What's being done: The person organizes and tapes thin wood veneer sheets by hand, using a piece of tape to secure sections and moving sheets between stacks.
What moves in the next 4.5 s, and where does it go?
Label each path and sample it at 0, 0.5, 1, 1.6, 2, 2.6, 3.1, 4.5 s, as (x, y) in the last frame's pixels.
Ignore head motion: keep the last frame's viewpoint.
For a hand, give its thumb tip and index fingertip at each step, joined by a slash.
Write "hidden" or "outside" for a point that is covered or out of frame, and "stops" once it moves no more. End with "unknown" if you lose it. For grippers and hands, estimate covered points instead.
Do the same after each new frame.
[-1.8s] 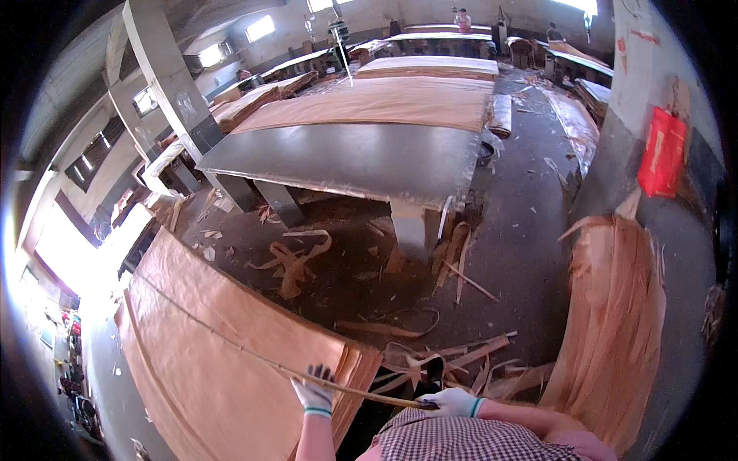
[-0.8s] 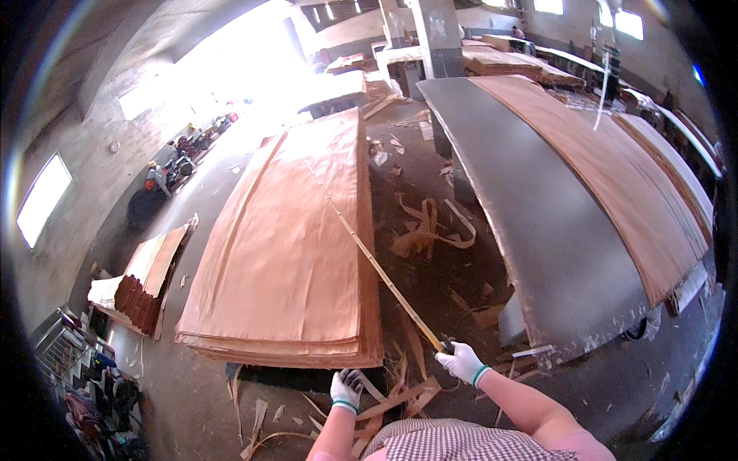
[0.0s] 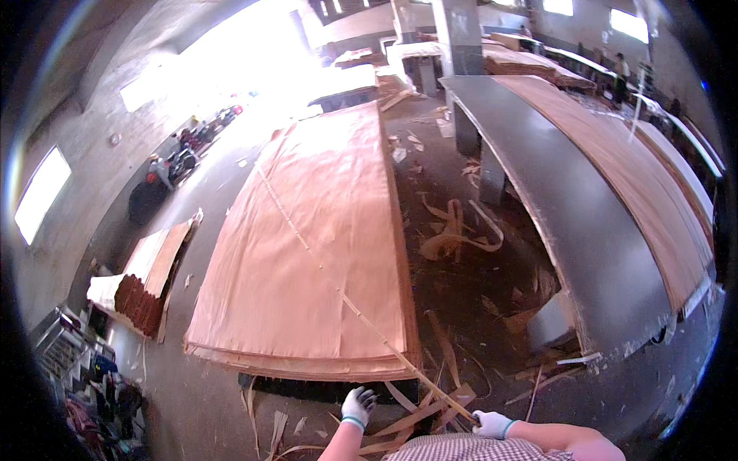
long bamboo pole: (352, 307) (409, 295) (393, 276) (585, 309) (671, 293) (676, 271) (682, 254) (681, 243)
small dark knife: (475, 422) (493, 389) (468, 351) (600, 427) (661, 387) (687, 361) (698, 328) (702, 323)
large split veneer sheet: (617, 167) (617, 167) (617, 167) (617, 167) (617, 167) (617, 167) (667, 242) (676, 237)
left hand: (356, 388)/(363, 388) (440, 381)/(456, 380) (396, 366)/(413, 366) (556, 376)/(557, 380) (642, 353)/(644, 352) (655, 302)/(655, 301) (655, 307)/(649, 304) (671, 294)/(670, 287)
right hand: (472, 430)/(473, 420) (492, 396)/(493, 388) (467, 362)/(469, 353) (600, 431)/(602, 419) (660, 390)/(661, 385) (686, 365)/(683, 365) (697, 332)/(694, 332) (700, 326)/(700, 326)

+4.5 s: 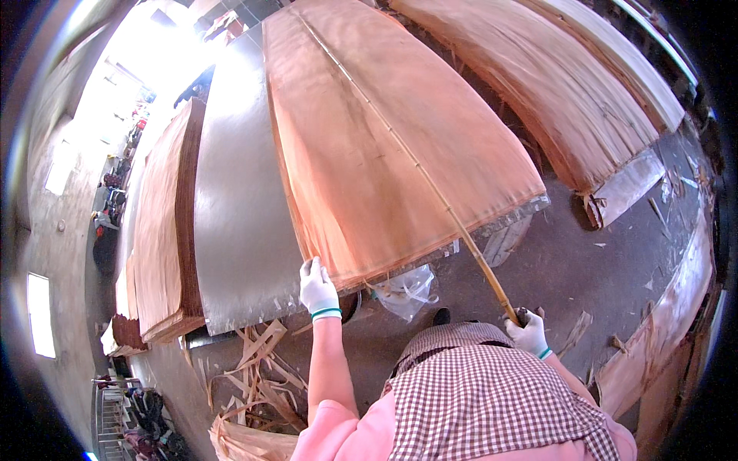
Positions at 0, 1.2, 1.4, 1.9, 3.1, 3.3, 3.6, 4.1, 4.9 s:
long bamboo pole: (409, 156) (432, 181) (415, 214) (377, 230) (407, 205) (416, 171) (383, 197) (309, 301) (245, 305)
small dark knife: (521, 317) (474, 224) (486, 238) (529, 172) (508, 107) (511, 67) (502, 18) (379, 92) (307, 173)
large split veneer sheet: (386, 150) (410, 133) (417, 133) (401, 138) (398, 134) (393, 122) (389, 117) (351, 136) (296, 176)
left hand: (322, 268)/(316, 258) (438, 127)/(417, 113) (400, 148)/(390, 152) (389, 175)/(389, 180) (410, 153)/(403, 155) (404, 106)/(404, 109) (359, 105)/(371, 105) (279, 221)/(291, 212) (228, 255)/(232, 250)
right hand: (508, 322)/(508, 322) (471, 241)/(470, 248) (491, 240)/(487, 249) (524, 168)/(523, 176) (509, 111)/(505, 111) (512, 73)/(508, 75) (505, 28)/(501, 31) (393, 95)/(393, 92) (315, 178)/(319, 173)

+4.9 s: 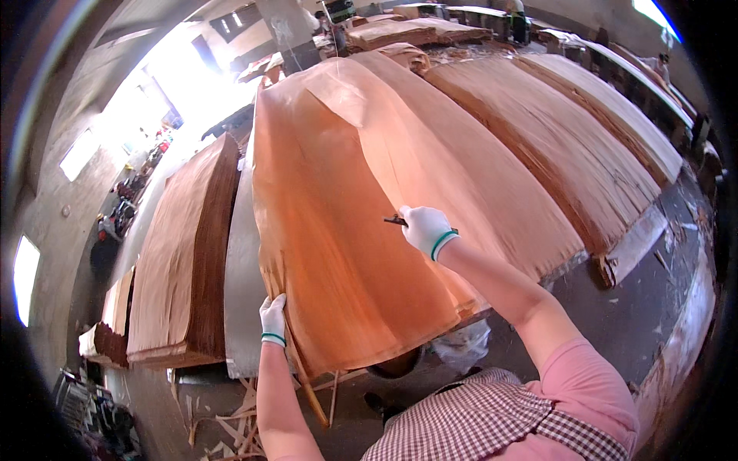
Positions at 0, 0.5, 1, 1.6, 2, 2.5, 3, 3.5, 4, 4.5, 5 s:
long bamboo pole: (293, 352) (243, 351) (233, 349) (238, 367) (232, 331) (236, 258) (258, 249) (313, 223) (425, 183) stops
small dark knife: (397, 220) (401, 329) (352, 317) (284, 314) (276, 333) (268, 351) (303, 365) (354, 366) (381, 354) (329, 405) (258, 412)
large split veneer sheet: (340, 230) (334, 246) (317, 243) (303, 243) (301, 249) (308, 241) (321, 236) (305, 242) (308, 245) (305, 239) (305, 239)
left hand: (281, 295)/(285, 290) (245, 302)/(247, 301) (233, 299)/(236, 294) (258, 331)/(243, 302) (187, 323)/(196, 318) (211, 349)/(225, 347) (198, 339)/(203, 341) (185, 327)/(182, 323) (278, 343)/(271, 321) (257, 325)/(268, 320) (234, 366)/(242, 364)
right hand: (406, 226)/(409, 222) (392, 327)/(396, 326) (343, 322)/(344, 320) (275, 320)/(283, 319) (235, 363)/(243, 339) (259, 357)/(268, 353) (294, 368)/(300, 366) (342, 364)/(349, 364) (372, 349)/(386, 351) (325, 399)/(321, 402) (261, 398)/(260, 397)

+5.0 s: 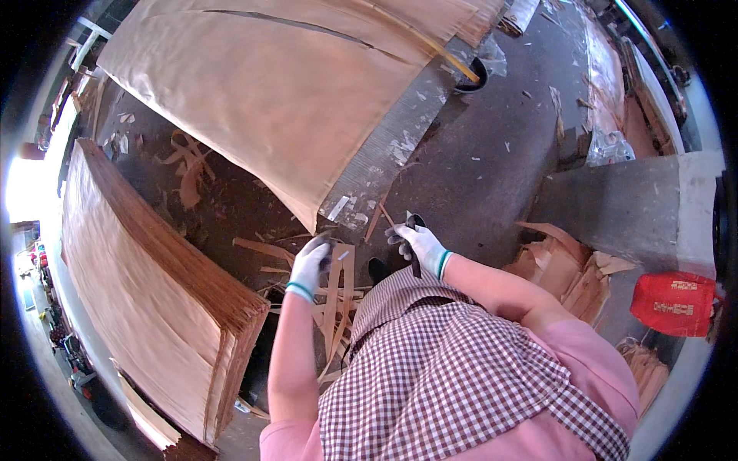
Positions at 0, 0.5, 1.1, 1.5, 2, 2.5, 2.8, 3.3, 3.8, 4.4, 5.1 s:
small dark knife: (413, 248) (434, 240) (487, 172) (483, 92) (533, 147) (415, 215) (348, 120) (172, 89) (155, 63) (155, 38) (154, 21)
white tape strip: (338, 209) (332, 216) (487, 165) (476, 81) (502, 121) (398, 218) (323, 127) (133, 143) (137, 67) (139, 46) (144, 24)
left hand: (323, 243)/(326, 233) (318, 235)/(323, 237) (446, 182)/(441, 184) (495, 137)/(505, 110) (474, 118)/(469, 90) (399, 241)/(400, 227) (238, 279)/(242, 275) (162, 123)/(164, 108) (149, 64)/(152, 62) (145, 45)/(146, 38) (152, 26)/(153, 18)
right hand: (400, 226)/(392, 233) (423, 231)/(415, 237) (480, 185)/(476, 185) (474, 91)/(475, 95) (522, 146)/(523, 148) (410, 223)/(412, 214) (331, 128)/(344, 124) (165, 99)/(176, 95) (144, 65)/(150, 64) (152, 36)/(154, 38) (150, 17)/(152, 18)

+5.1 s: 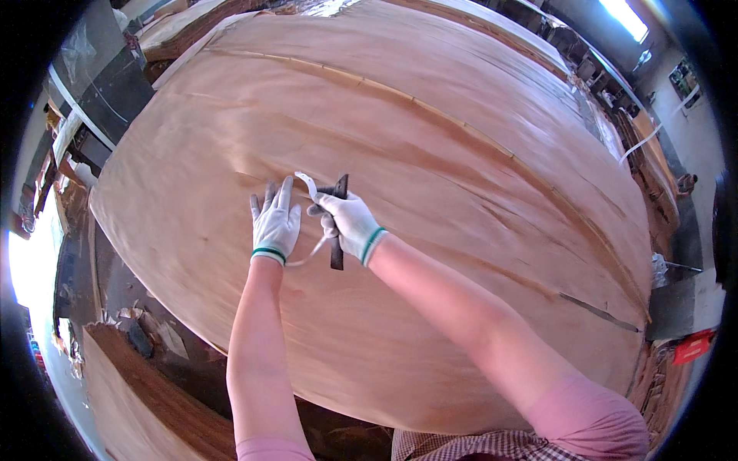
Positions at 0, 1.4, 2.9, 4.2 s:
small dark knife: (339, 219) (448, 272) (573, 416) (608, 427)
white tape strip: (316, 225) (433, 288) (577, 414) (621, 401)
left hand: (294, 208)/(286, 180) (430, 246)/(422, 222) (521, 298)/(523, 275) (631, 370)/(636, 362)
right hand: (320, 198)/(315, 198) (437, 261)/(431, 268) (574, 411)/(562, 423) (609, 428)/(604, 428)

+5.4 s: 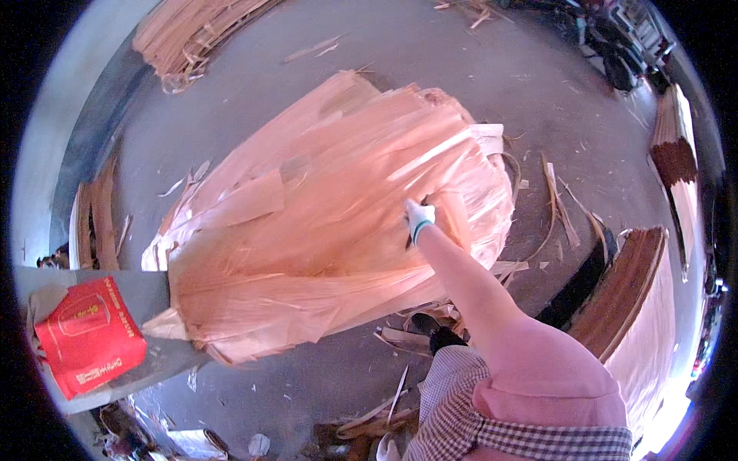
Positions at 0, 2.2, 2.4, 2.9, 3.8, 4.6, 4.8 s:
small dark knife: (415, 225) hidden hidden outside outside outside outside
narrow veneer piece: (334, 225) hidden hidden outside outside outside outside
left hand: (393, 439)/(392, 432) outside outside outside outside outside outside

